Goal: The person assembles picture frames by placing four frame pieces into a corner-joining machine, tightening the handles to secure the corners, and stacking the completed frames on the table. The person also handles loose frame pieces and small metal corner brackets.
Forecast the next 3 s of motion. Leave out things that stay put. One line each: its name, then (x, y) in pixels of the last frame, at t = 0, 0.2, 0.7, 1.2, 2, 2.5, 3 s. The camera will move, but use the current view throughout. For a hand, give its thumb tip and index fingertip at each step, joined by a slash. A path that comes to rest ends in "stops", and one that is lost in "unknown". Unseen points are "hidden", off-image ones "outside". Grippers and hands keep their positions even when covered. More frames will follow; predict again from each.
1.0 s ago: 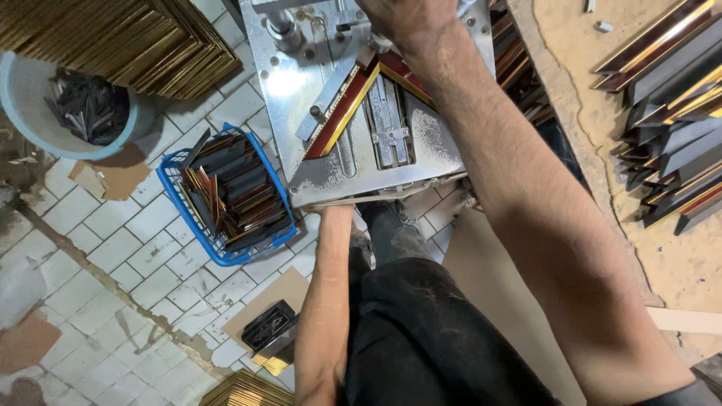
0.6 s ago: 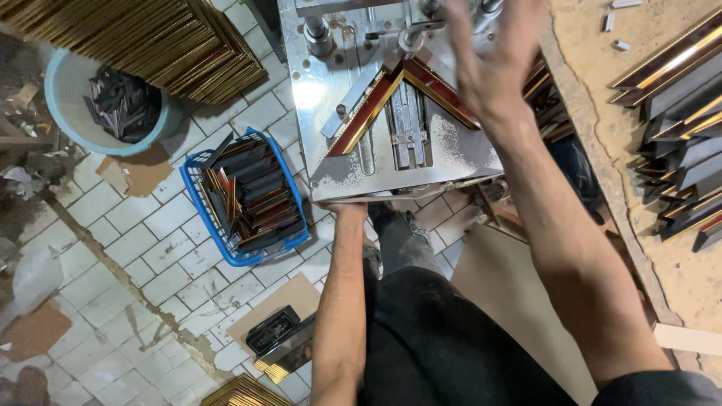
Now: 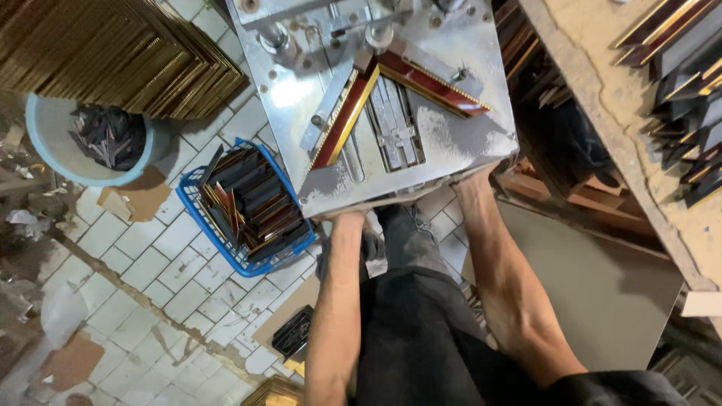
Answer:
metal corner-joining machine: (379, 81) (379, 94) (380, 106) (381, 115) (361, 126) (368, 108) (368, 108)
left hand: (310, 170)/(329, 139) (306, 172)/(326, 140) (295, 178)/(316, 148) (277, 191)/(305, 158) (286, 222)/(306, 186) (316, 271)/(319, 260) (682, 47)/(663, 13)
right hand: (506, 108)/(465, 88) (511, 115)/(473, 90) (490, 141)/(450, 120) (482, 139)/(443, 123) (491, 143)/(453, 134) (510, 231)/(493, 234) outside

